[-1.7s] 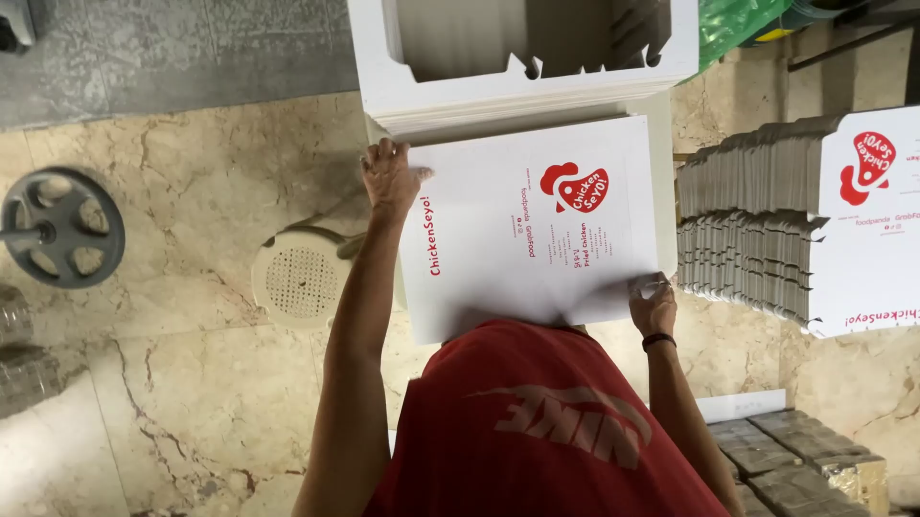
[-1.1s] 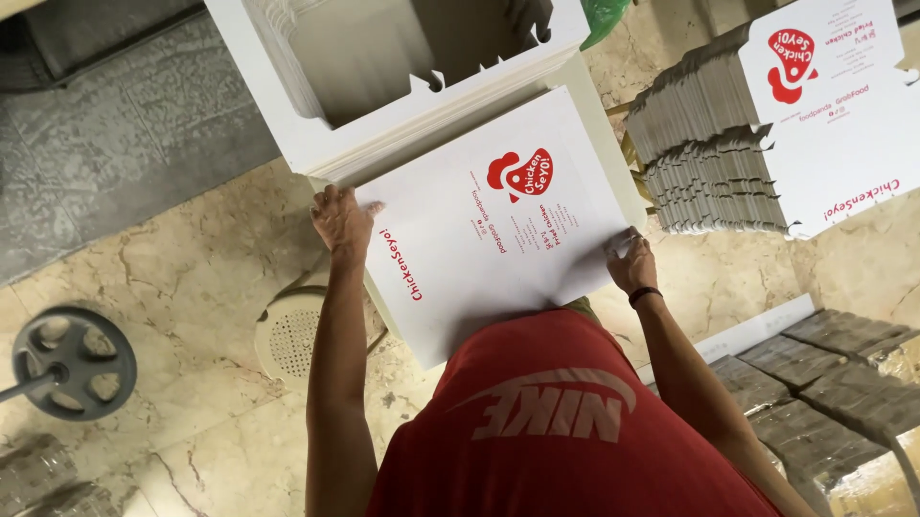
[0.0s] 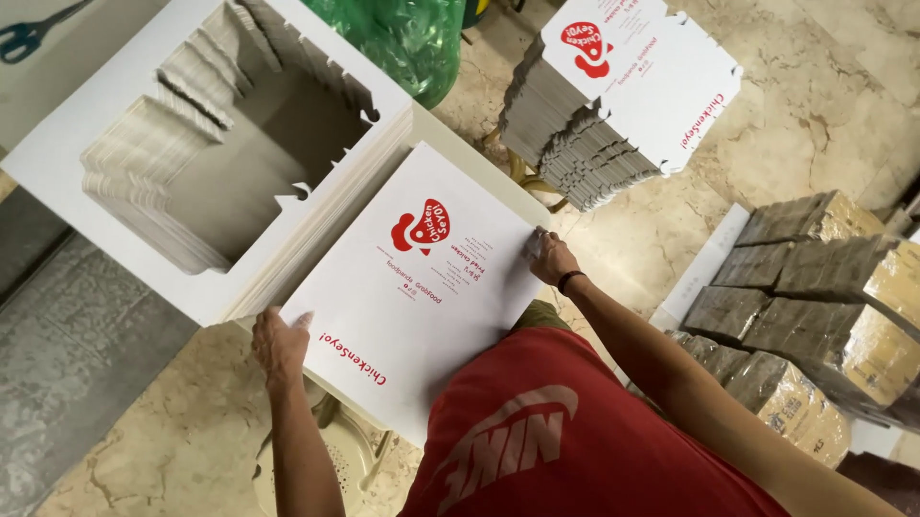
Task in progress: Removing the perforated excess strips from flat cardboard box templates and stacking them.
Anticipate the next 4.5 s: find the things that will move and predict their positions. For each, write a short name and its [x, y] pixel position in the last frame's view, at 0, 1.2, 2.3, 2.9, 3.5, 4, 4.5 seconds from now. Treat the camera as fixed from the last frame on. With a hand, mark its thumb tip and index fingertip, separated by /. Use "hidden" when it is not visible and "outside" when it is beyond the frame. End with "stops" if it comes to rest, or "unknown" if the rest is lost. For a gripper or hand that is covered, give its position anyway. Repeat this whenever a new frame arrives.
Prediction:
left hand: [308, 314]/[282, 316] [394, 186]/[393, 171] [406, 408]/[376, 414] [421, 369]/[374, 371] [512, 265]/[486, 224] [493, 266]/[475, 214] [474, 278]/[433, 234]
right hand: [529, 260]/[538, 235] [531, 261]/[536, 231] [522, 244]/[526, 228] [535, 284]/[539, 286] [547, 267]/[558, 278] [463, 194]/[482, 186] [455, 200]/[462, 203]

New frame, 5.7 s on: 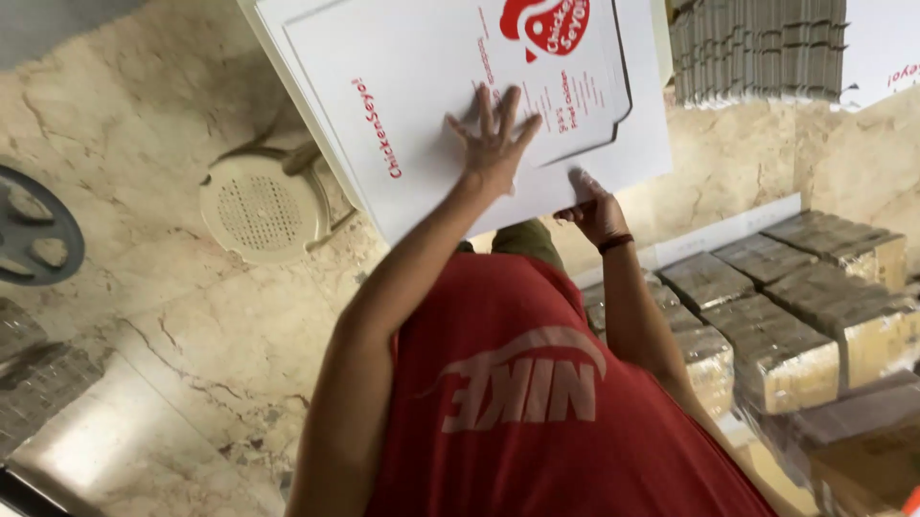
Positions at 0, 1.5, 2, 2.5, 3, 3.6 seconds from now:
printed white cardboard box template: [467, 86] [482, 66] [473, 69] [490, 96] [489, 94] [481, 91]
left hand: [515, 188]/[542, 106] [507, 155]/[557, 100] [503, 153]/[554, 99] [494, 185]/[511, 169] [462, 183]/[506, 175] [453, 180]/[494, 169]
right hand: [587, 171]/[572, 167] [555, 168]/[554, 193] [555, 175]/[548, 177] [522, 197]/[523, 190] stops

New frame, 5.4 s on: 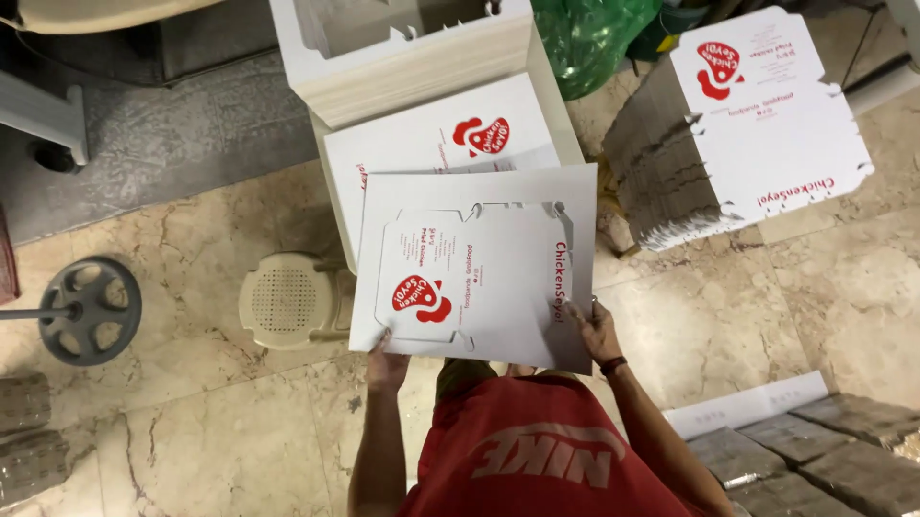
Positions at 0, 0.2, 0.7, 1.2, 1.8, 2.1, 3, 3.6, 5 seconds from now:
printed white cardboard box template: [474, 273] [445, 243] [441, 203] [439, 196] [439, 194] [439, 190] [436, 193] [444, 185] [432, 189]
left hand: [386, 321]/[392, 311] [369, 316]/[366, 304] [376, 289]/[387, 310] [522, 193]/[514, 157] [513, 195]/[516, 157] [521, 203]/[515, 170] [526, 227]/[525, 177] [536, 234]/[523, 177] [500, 234]/[519, 189]
right hand: [563, 306]/[563, 304] [548, 261]/[554, 262] [541, 201]/[546, 200] [533, 147]/[541, 164] [537, 153]/[546, 169] [540, 213]/[557, 231] [542, 228]/[565, 245] [548, 228]/[544, 248] [524, 224]/[517, 245]

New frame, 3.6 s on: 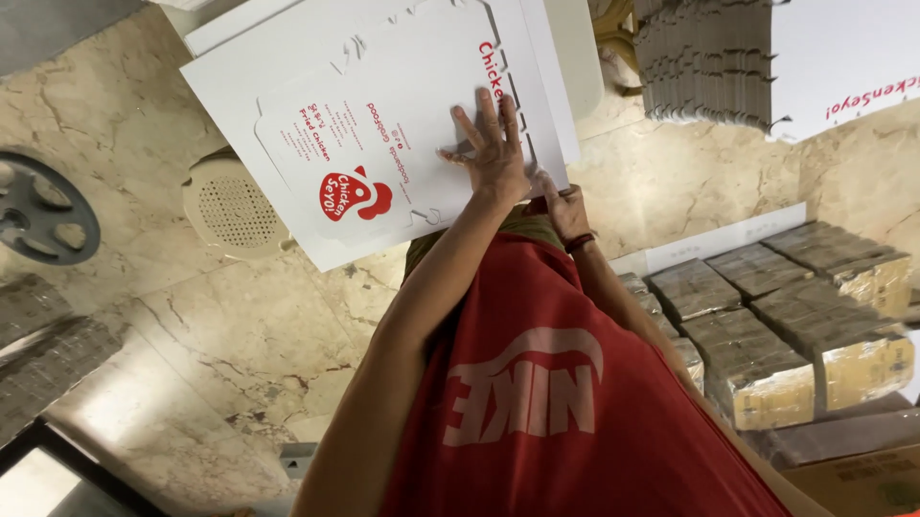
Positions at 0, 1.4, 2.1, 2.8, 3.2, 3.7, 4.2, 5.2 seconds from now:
left hand: [522, 177]/[504, 98] [475, 177]/[499, 114] [446, 193]/[466, 124] [423, 185]/[450, 146] [410, 204]/[423, 142] [403, 198]/[424, 147] [313, 210]/[271, 200] [297, 248]/[247, 254]
right hand: [538, 173]/[532, 196] [506, 187]/[497, 206] [486, 199]/[482, 214] [481, 197]/[478, 217] [430, 215]/[427, 239] [430, 218]/[427, 242] [516, 116]/[550, 85] [544, 97]/[573, 23]

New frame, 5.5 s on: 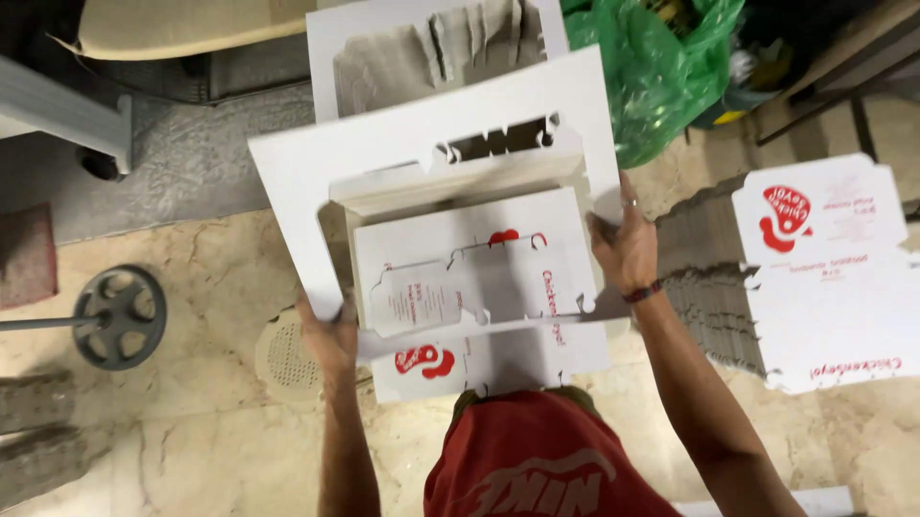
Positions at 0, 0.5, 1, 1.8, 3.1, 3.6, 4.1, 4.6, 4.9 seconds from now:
printed white cardboard box template: [489, 309] [489, 309] [489, 309] [489, 309] [464, 318] [461, 328] [573, 309] outside [875, 269]
white cardboard offcut frame: [438, 129] [444, 85] [431, 73] [445, 78] stops
left hand: [350, 293]/[305, 284] [347, 128]/[312, 112] [380, 183]/[372, 144] [389, 218]/[357, 181] [383, 340]/[352, 320] [373, 336]/[365, 329] [455, 328]/[447, 291] [838, 158]/[877, 141] [772, 211]/[760, 169]
right hand: [586, 220]/[616, 181] [551, 67]/[582, 37] [503, 165]/[507, 142] [545, 186]/[570, 162] [556, 310]/[574, 297] [536, 322]/[553, 312] [664, 316]/[663, 309] outside outside

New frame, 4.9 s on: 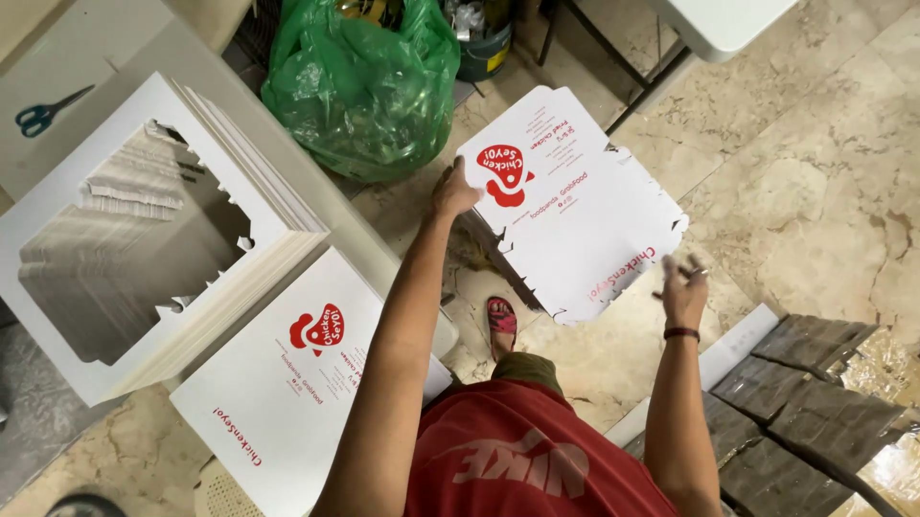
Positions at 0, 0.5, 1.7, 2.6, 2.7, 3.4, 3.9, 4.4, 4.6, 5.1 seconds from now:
printed white cardboard box template: [572, 201] [564, 205] [500, 242] stops
printed white cardboard sheet: [295, 381] [295, 381] [364, 356] [348, 363] [354, 361] [351, 362] [342, 381] [365, 368] [368, 373] [353, 387]
left hand: [481, 191]/[457, 157] [475, 180]/[452, 159] [205, 390]/[196, 380] [193, 393]/[184, 384] [192, 394]/[181, 387] [287, 306]/[285, 291] [295, 317]/[281, 292] [277, 511]/[262, 511] outside [395, 391]/[345, 363]
right hand: [664, 254]/[689, 256] [653, 209]/[677, 199] [431, 379]/[438, 360] [410, 379]/[427, 363] [409, 378]/[425, 363] [412, 375]/[428, 361] [382, 403]/[393, 398] [378, 421]/[404, 413] [411, 410]/[422, 404] [421, 412]/[439, 410]

